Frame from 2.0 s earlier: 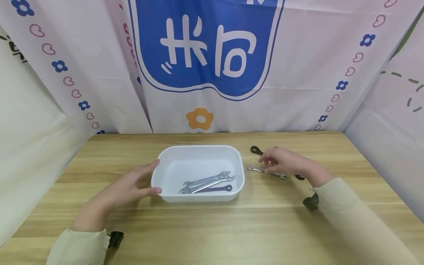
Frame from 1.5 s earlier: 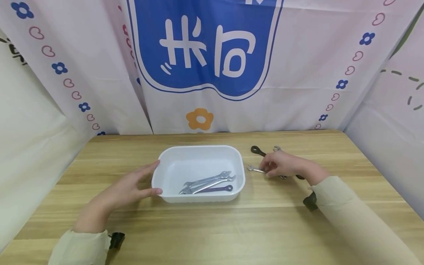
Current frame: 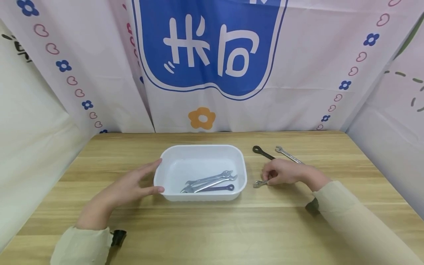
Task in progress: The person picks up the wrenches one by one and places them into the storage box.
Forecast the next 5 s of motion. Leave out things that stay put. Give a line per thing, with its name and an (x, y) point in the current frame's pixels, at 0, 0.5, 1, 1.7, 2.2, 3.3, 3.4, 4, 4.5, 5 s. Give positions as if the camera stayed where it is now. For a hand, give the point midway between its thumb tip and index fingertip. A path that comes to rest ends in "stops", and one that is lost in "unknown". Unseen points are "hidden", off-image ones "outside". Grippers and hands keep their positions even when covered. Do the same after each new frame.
small silver wrench: (272, 181) (272, 182) (273, 181) (270, 171) (257, 162) (212, 176) (212, 177) (214, 181) (214, 182) (215, 184)
right hand: (262, 182) (261, 183) (261, 182) (258, 172) (245, 165) (203, 179) (203, 179) (203, 183) stops

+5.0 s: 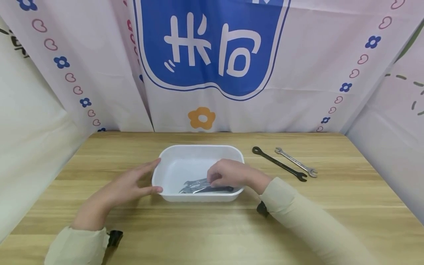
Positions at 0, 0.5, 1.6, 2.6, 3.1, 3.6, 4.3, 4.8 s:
black combination wrench: (279, 163) (279, 163) (279, 163) (279, 163) (279, 164) (276, 173) stops
right hand: (205, 185) (206, 186) (222, 159) (262, 155) (261, 159) (259, 171) (263, 176) (260, 174)

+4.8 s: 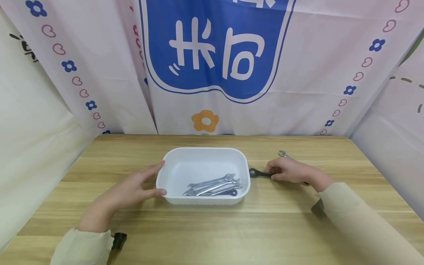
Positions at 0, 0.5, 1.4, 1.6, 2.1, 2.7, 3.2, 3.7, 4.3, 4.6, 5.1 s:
black combination wrench: (280, 177) (281, 175) (278, 158) (267, 157) (241, 159) (209, 164) (211, 165) (210, 173) (210, 177) stops
right hand: (263, 177) (265, 176) (262, 159) (251, 158) (225, 161) (196, 167) (196, 166) (197, 175) (199, 177) stops

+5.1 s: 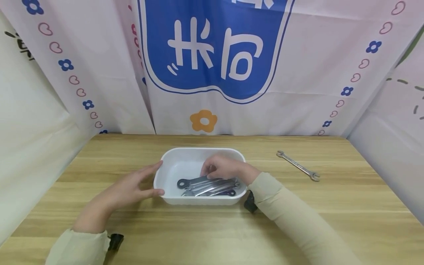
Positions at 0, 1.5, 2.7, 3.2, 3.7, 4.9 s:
silver open-end wrench: (297, 165) (297, 165) (297, 166) (293, 172) stops
right hand: (199, 177) (259, 139) (285, 164) (281, 170) stops

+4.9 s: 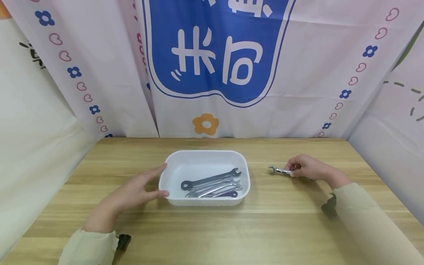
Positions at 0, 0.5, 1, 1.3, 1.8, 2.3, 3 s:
silver open-end wrench: (293, 173) (287, 167) (280, 162) (272, 159) (251, 156) (223, 157) (212, 168)
right hand: (282, 173) (276, 168) (269, 162) (260, 159) (240, 156) (214, 159) (204, 169)

